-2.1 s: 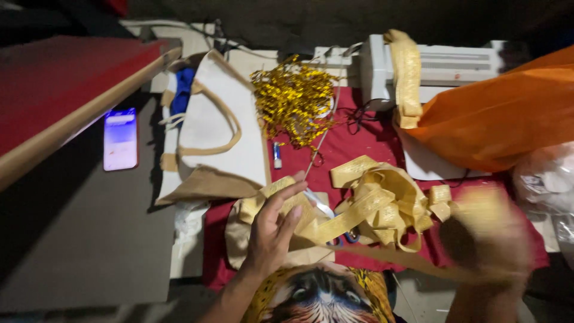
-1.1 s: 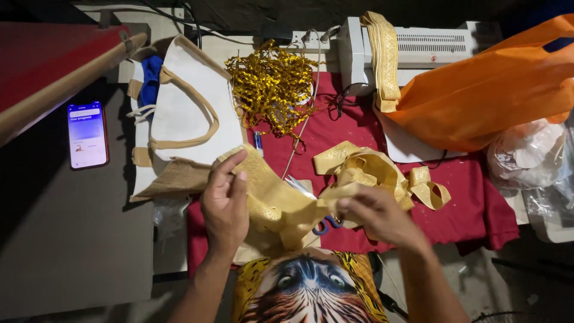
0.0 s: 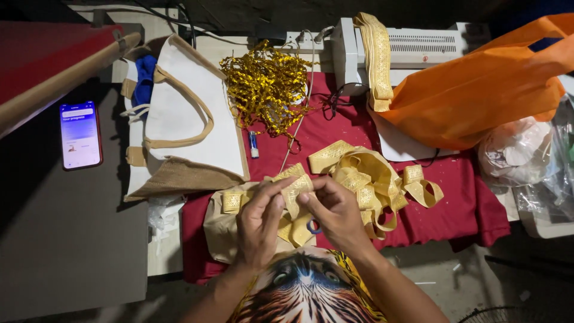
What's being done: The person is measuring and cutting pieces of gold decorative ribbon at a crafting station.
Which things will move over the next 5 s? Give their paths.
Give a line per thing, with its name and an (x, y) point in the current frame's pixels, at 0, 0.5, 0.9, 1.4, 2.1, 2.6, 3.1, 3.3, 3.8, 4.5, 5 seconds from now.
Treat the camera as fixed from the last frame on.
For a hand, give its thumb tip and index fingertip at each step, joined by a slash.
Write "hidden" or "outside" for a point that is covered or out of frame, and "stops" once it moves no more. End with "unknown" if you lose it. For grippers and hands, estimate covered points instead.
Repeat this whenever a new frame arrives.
long gold patterned ribbon: (303, 187) (304, 185) (305, 188) (310, 192) (310, 197) (313, 197) (302, 200) (302, 191) (310, 183) (314, 185) (338, 207)
left hand: (283, 197)/(292, 180) (292, 199)/(281, 169) (296, 198)/(293, 187) (299, 197)/(294, 196) (299, 197)/(296, 199) (308, 203)/(300, 202) (192, 138)/(191, 143) (151, 142)/(156, 146) (170, 156)/(174, 154) (183, 161)/(185, 161) (323, 210)/(330, 195)
right hand: (304, 199)/(301, 194) (310, 193)/(312, 181) (316, 197)/(319, 191) (319, 196)/(320, 190) (322, 197)/(322, 197) (323, 193)/(321, 193) (319, 228)/(310, 217) (341, 214)/(340, 211) (359, 193)/(362, 199) (373, 194)/(372, 199) (341, 219)/(338, 217)

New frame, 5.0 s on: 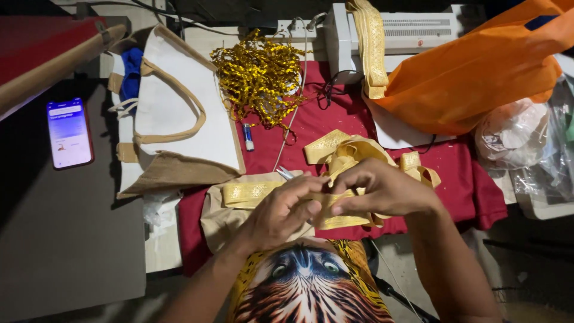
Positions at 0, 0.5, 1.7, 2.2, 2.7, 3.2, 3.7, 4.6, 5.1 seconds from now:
long gold patterned ribbon: (332, 199) (321, 204) (322, 193) (344, 199) (313, 188) (319, 181) (338, 163) (292, 201) (325, 178)
left hand: (316, 203)/(323, 187) (292, 195)/(287, 207) (226, 188)/(224, 195) (318, 202)/(326, 189) (282, 184)/(293, 193) (243, 174)/(255, 177) (196, 165)/(204, 170) (244, 202)/(248, 212) (236, 180)/(245, 190)
right hand: (335, 211)/(333, 209) (341, 211)/(344, 208) (374, 194)/(375, 196) (333, 210)/(328, 203) (323, 178)/(320, 169) (320, 227)/(313, 217) (479, 135)/(476, 134) (302, 204)/(299, 207) (355, 171)/(358, 178)

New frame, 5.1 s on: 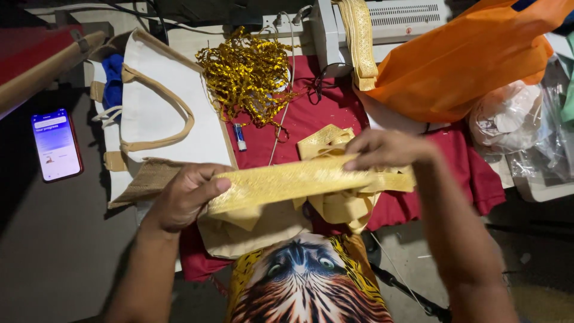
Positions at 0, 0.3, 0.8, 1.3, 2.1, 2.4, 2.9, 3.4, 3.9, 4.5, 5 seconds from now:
long gold patterned ribbon: (318, 177) (344, 170) (314, 174) (316, 174) (317, 190) (316, 177) (320, 170) (319, 174) (317, 172) (324, 179) (332, 171)
left hand: (227, 184)/(238, 193) (252, 176)/(251, 193) (212, 186)/(214, 197) (214, 190)/(222, 197) (294, 194)/(288, 209) (230, 184)/(227, 201) (223, 182)/(215, 200) (193, 187)/(184, 205) (188, 189)/(179, 206) (301, 187)/(301, 160) (312, 149)/(315, 168)
right hand: (349, 168)/(353, 175) (472, 115)/(462, 111) (349, 165)/(352, 171) (363, 160)/(363, 164) (324, 199)/(323, 196) (364, 172)/(361, 171) (381, 162)/(380, 159) (381, 163)/(382, 166) (390, 153)/(389, 158) (339, 185)/(338, 182) (362, 161)/(362, 164)

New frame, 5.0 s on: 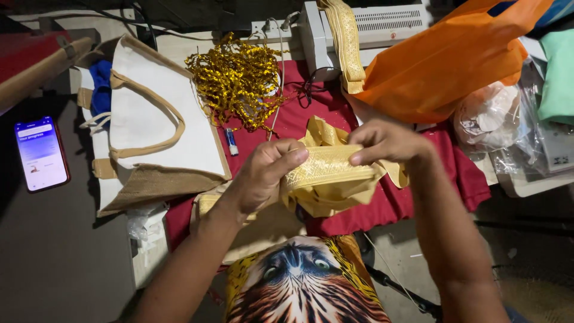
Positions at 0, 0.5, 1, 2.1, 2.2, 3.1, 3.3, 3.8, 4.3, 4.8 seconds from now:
long gold patterned ribbon: (325, 172) (317, 177) (298, 170) (299, 183) (298, 180) (301, 178) (301, 178) (296, 180) (332, 186) (319, 169)
left hand: (304, 151)/(308, 170) (281, 167)/(295, 170) (213, 162)/(220, 169) (206, 175)/(217, 184) (196, 174)/(211, 181) (211, 191)/(223, 190) (211, 191)/(221, 190) (225, 203)/(222, 191) (295, 200)/(286, 194) (266, 179)/(275, 175)
right hand: (353, 162)/(353, 165) (346, 180)/(344, 173) (307, 181)/(312, 162) (318, 177)/(325, 186) (321, 174)/(329, 182) (331, 172)/(336, 175) (330, 172)/(336, 175) (313, 175)/(316, 175) (297, 190)/(298, 185) (311, 197)/(315, 198)

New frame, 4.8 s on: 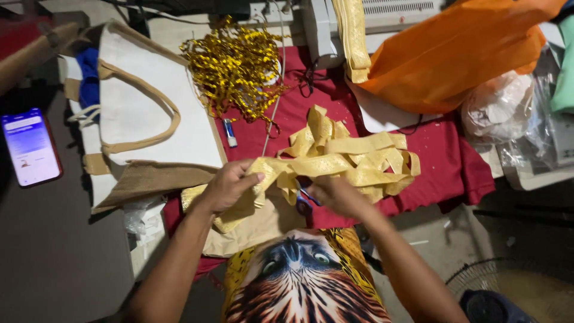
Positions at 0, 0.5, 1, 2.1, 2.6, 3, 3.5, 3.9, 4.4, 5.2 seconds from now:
long gold patterned ribbon: (318, 165) (321, 166) (320, 169) (336, 168) stops
blue-handled scissors: (306, 193) (317, 197) (367, 228) (340, 233) (338, 234) (337, 235) (339, 236) (337, 234) (334, 233) (332, 232)
left hand: (264, 176)/(273, 171) (264, 176)/(269, 175) (270, 175)/(275, 176) (296, 207)/(301, 202) (299, 210)/(299, 206) (297, 211)/(291, 209) (297, 213)/(300, 211) (296, 212)/(299, 209) (295, 207)/(298, 205) (299, 214)/(294, 213)
right hand: (310, 192)/(313, 194) (324, 213)/(324, 200) (379, 257)/(355, 231) (378, 284)/(331, 252) (378, 283)/(321, 249) (379, 285)/(324, 255) (388, 286)/(324, 257) (386, 284)/(328, 261) (381, 276)/(335, 265) (380, 276)/(335, 268)

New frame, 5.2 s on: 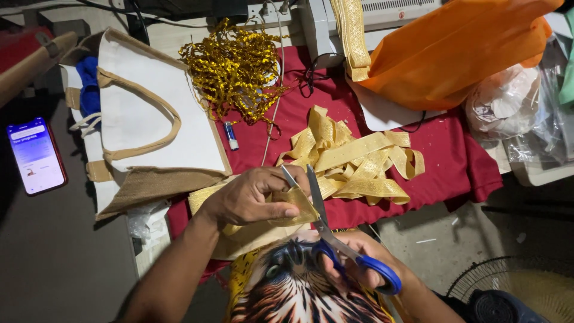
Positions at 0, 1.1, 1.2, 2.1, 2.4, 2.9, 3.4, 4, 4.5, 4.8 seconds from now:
long gold patterned ribbon: (330, 169) (329, 168) (329, 167) (330, 166) (331, 166) (325, 170) (323, 169) (325, 168) (328, 164) (324, 155)
blue-handled scissors: (329, 236) (329, 241) (329, 242) (331, 240) (331, 234) (363, 207) (329, 205) (353, 215) stops
left hand: (296, 217)/(292, 216) (295, 221)/(298, 215) (295, 223)/(297, 217) (299, 227)/(279, 219) (301, 226)/(282, 219) (284, 174)/(282, 177) (287, 166)/(288, 169) (281, 177)/(286, 176) (303, 168)/(299, 168) (295, 162)/(298, 160)
right hand: (379, 280)/(335, 271) (374, 275)/(335, 268) (372, 278)/(335, 270) (369, 271)/(331, 264) (368, 270)/(330, 261) (374, 235)/(369, 221) (339, 212)/(337, 199) (297, 185)/(294, 173) (337, 167)/(334, 147) (350, 156)/(339, 153)

